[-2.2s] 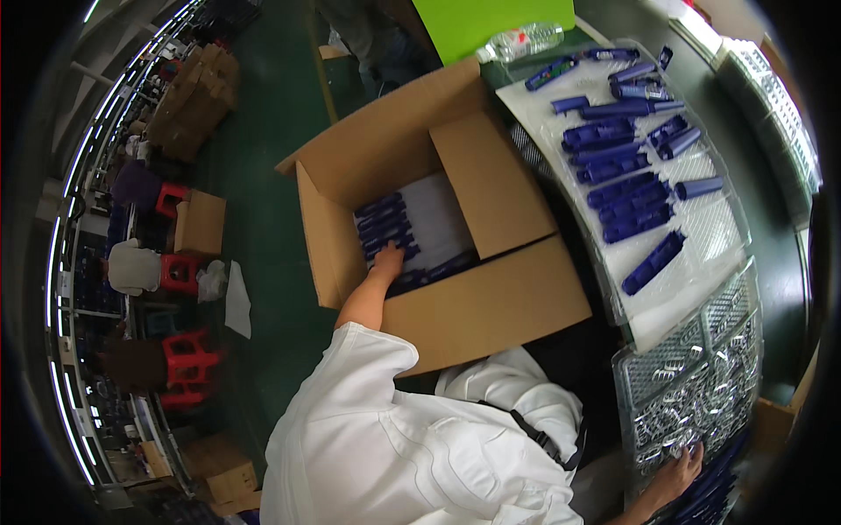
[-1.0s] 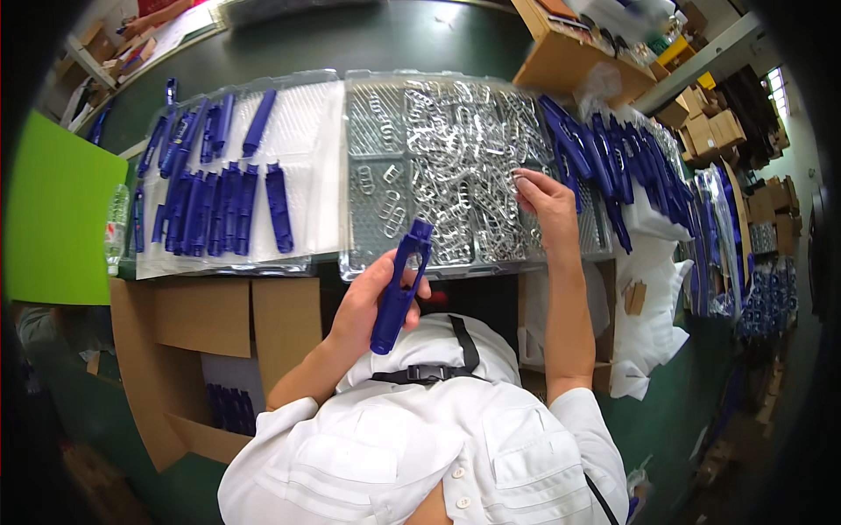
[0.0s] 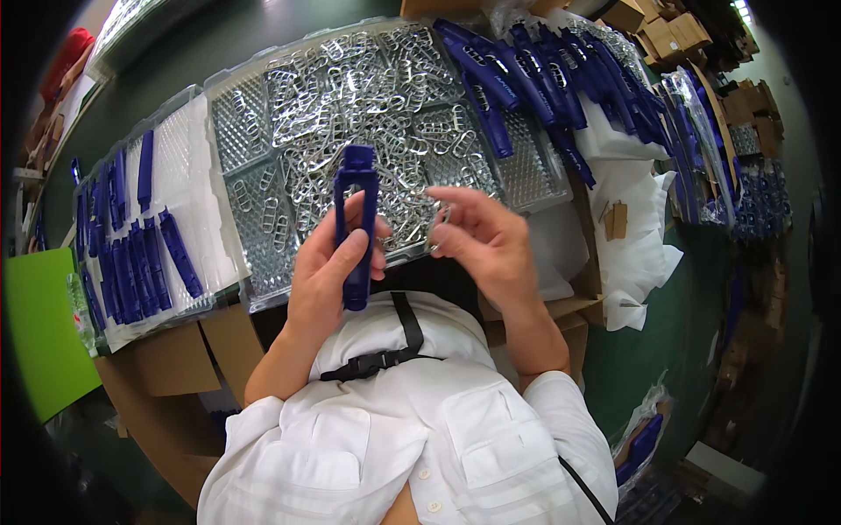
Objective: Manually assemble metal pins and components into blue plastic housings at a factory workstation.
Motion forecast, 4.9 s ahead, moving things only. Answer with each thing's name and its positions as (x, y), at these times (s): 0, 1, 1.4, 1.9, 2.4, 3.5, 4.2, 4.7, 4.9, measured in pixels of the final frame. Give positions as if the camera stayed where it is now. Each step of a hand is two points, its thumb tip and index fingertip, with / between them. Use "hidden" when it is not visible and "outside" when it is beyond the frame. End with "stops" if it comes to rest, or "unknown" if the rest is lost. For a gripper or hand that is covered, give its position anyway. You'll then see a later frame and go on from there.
blue plastic housing: (356, 226) (328, 275) (329, 281) (337, 281) (329, 324) (88, 172) stops
oval metal insert: (438, 227) (370, 267) (371, 271) (374, 271) (382, 312) hidden hidden hidden hidden
blue plastic housing: (489, 118) (489, 118) (489, 118) (489, 118) (489, 118) (489, 118) (488, 112) (424, 185) (432, 210)
oval metal insert: hidden hidden hidden hidden hidden hidden hidden (421, 180) (434, 220)
left hand: (359, 233)/(366, 194) (362, 299)/(382, 256) (370, 297)/(385, 265) (370, 273)/(377, 283) (368, 335)/(341, 282) (54, 143)/(67, 134) (238, 278)/(233, 237) (406, 158)/(404, 134) (426, 202)/(421, 161)
right hand: (435, 229)/(430, 197) (388, 252)/(387, 241) (385, 248)/(387, 238) (384, 255)/(382, 238) (406, 307)/(405, 288) (473, 184)/(472, 167) (515, 137)/(514, 133) (484, 202)/(464, 212) (442, 231)/(441, 219)

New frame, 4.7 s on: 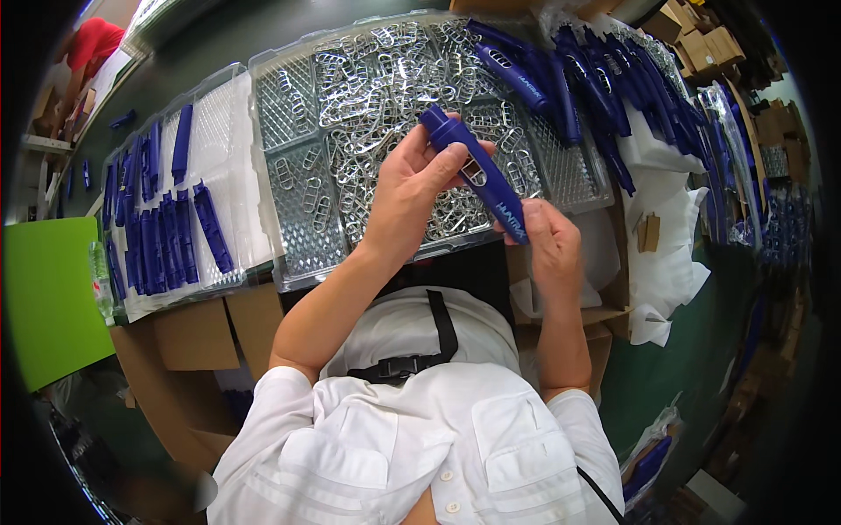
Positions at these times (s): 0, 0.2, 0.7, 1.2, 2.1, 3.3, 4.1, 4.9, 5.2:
blue plastic housing: (476, 175) (485, 200) (455, 194) (445, 199) (432, 231) (475, 282) (461, 287) (458, 276) (437, 276)
oval metal insert: (472, 169) (483, 210) (453, 197) (446, 183) (438, 233) (461, 291) (470, 297) (470, 293) (445, 279)
left hand: (461, 145)/(457, 122) (478, 190)/(474, 150) (462, 197)/(455, 171) (447, 182)/(447, 151) (445, 231)/(438, 177) (454, 289)/(468, 284) (456, 308)/(463, 299) (452, 303)/(462, 295) (435, 289)/(452, 294)
right hand: (532, 197)/(511, 207) (489, 223)/(488, 212) (463, 210)/(460, 208) (459, 201)/(445, 207) (448, 244)/(439, 205) (472, 271)/(464, 232) (467, 299)/(463, 241) (462, 295)/(465, 249) (457, 299)/(445, 271)

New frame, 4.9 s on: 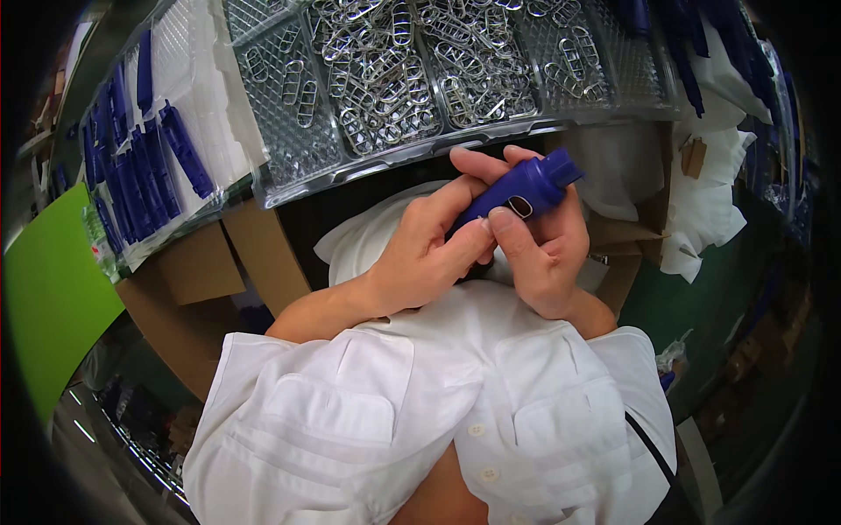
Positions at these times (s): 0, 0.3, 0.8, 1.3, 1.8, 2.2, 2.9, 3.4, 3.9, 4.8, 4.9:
blue plastic housing: (506, 199) (479, 196) (451, 226) (387, 170) (348, 146) (354, 143) (403, 150) (410, 169) (416, 176) (435, 142) (444, 147)
oval metal insert: (513, 210) (478, 188) (448, 219) (439, 159) hidden hidden hidden hidden hidden hidden hidden
oval metal insert: hidden hidden hidden hidden hidden (513, 12) (440, 151) (415, 160) (416, 171) (438, 148) (448, 156)
left hand: (487, 222)/(499, 209) (464, 202)/(487, 209) (436, 229)/(465, 188) (350, 182)/(369, 158) (296, 137)/(374, 106) (305, 128)/(371, 95) (361, 151)/(424, 118) (393, 185)/(441, 147) (401, 194)/(443, 161) (437, 161)/(442, 163) (423, 186)/(438, 153)
right hand: (503, 216)/(508, 149) (494, 217)/(479, 178) (469, 244)/(448, 221) (463, 179)/(452, 160) (567, 13)/(575, 9) (525, 5)/(540, 7) (479, 125)/(473, 100) (447, 127)/(447, 111) (443, 138)/(453, 135) (452, 127)/(445, 95) (473, 121)/(475, 83)

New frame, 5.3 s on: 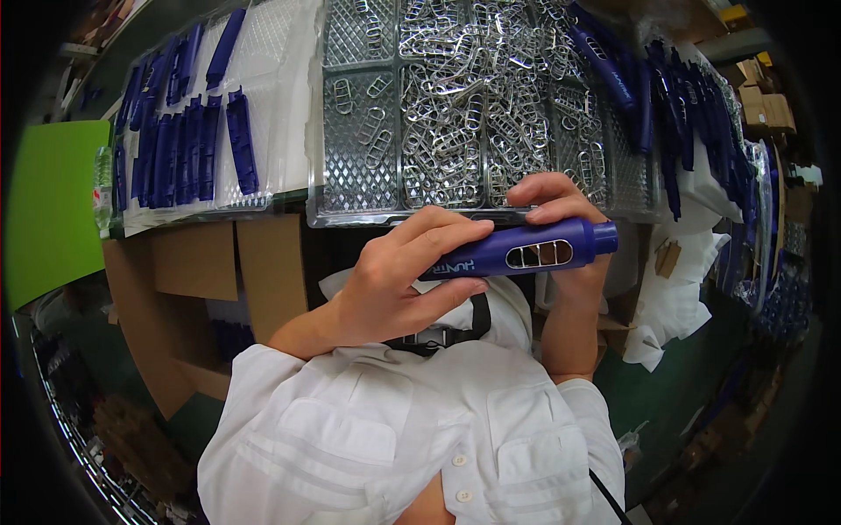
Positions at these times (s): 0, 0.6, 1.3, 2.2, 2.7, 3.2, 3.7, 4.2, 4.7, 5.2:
blue plastic housing: (519, 251) (517, 231) (439, 20) outside stops
oval metal insert: (539, 255) (530, 231) (451, 17) hidden hidden hidden hidden hidden hidden hidden
blue plastic housing: (603, 70) (603, 70) (603, 70) (577, 76) (507, 178) (501, 211) (493, 213) (486, 216) (487, 198) (484, 225)
oval metal insert: (593, 49) (593, 49) (593, 49) (574, 57) (499, 171) (503, 218) (494, 213) (488, 215) (478, 203) (509, 222)
left hand: (478, 284)/(492, 222) (477, 276)/(482, 215) (387, 56)/(393, 39) (424, 61)/(451, 44) (507, 181)/(506, 129) (509, 225)/(517, 177) (508, 217)/(507, 174) (496, 218)/(498, 177) (488, 204)/(485, 173) (487, 211)/(486, 157)
right hand: (537, 251)/(530, 211) (521, 230)/(518, 197) (540, 191)/(550, 157) (607, 156)/(633, 135) (534, 256)/(570, 209) (503, 236)/(492, 217) (501, 226)/(484, 218) (497, 230)/(479, 224) (492, 219)/(500, 200) (527, 226)/(499, 205)

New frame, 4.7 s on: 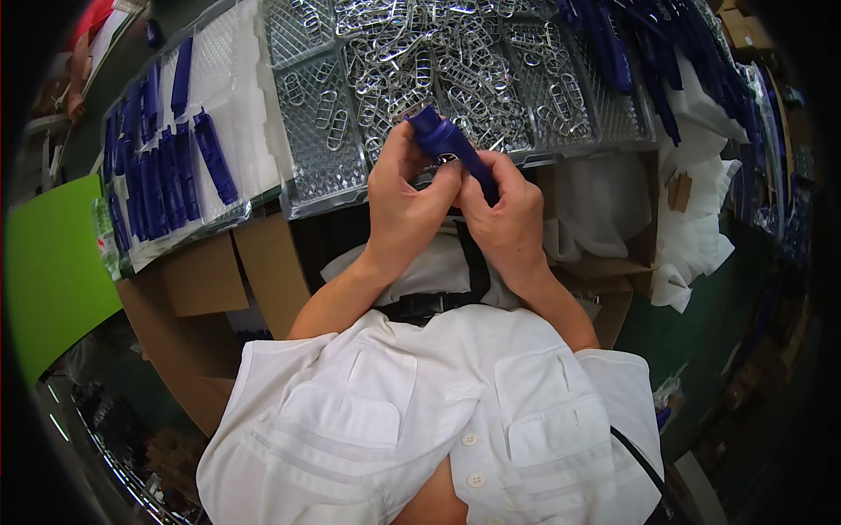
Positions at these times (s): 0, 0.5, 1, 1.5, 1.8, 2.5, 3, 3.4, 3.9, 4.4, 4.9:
blue plastic housing: (455, 155) (452, 183) (519, 228) (477, 269) (438, 254) (384, 253) (388, 158) (401, 162) (422, 208) (427, 206) (436, 186)
oval metal insert: (447, 161) (489, 174) (532, 188) (573, 204) hidden hidden hidden hidden hidden hidden hidden
oval metal insert: hidden hidden hidden hidden hidden (486, 55) (461, 167) (477, 180) (451, 189) stops
left hand: (453, 161)/(442, 129) (449, 167)/(436, 112) (488, 231)/(519, 148) (444, 257)/(483, 185) (440, 224)/(465, 181) (401, 262)/(422, 213) (443, 166)/(436, 116) (450, 185)/(437, 124) (409, 176)/(461, 166) (421, 180)/(461, 168) (447, 200)/(463, 171)
right hand: (465, 176)/(471, 155) (498, 175)/(466, 159) (531, 178)/(482, 172) (575, 174)/(554, 181) (748, 65)/(744, 67) (491, 57)/(500, 50) (480, 177)/(475, 165) (491, 185)/(494, 160) (480, 172)/(483, 155) (472, 175)/(475, 167) (470, 177)/(481, 172)

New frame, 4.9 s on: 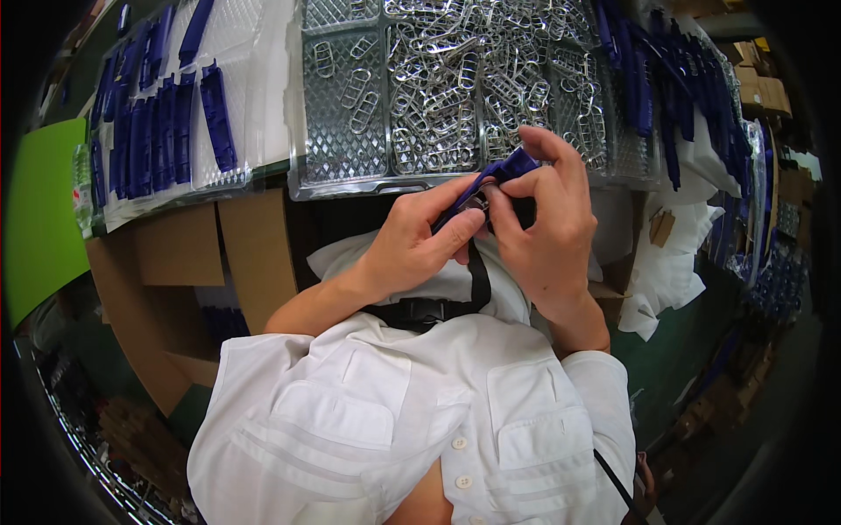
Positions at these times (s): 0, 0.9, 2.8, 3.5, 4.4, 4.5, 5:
blue plastic housing: (480, 194) (517, 200) outside outside stops
oval metal insert: (477, 202) (509, 201) outside hidden hidden hidden hidden
blue plastic housing with metal insert: hidden hidden (662, 91) (636, 41) (622, 167) (607, 182) (599, 195)
left hand: (472, 206)/(489, 180) (468, 230)/(490, 200) outside (256, 51)/outside (568, 186)/(569, 159) (562, 203)/(568, 187) (544, 218)/(554, 206)
right hand: (501, 188)/(515, 187) (523, 189)/(533, 163) (558, 189)/(558, 175) (624, 57)/(634, 49) (658, 131)/(647, 127) (649, 139)/(637, 130) (623, 182)/(586, 132)

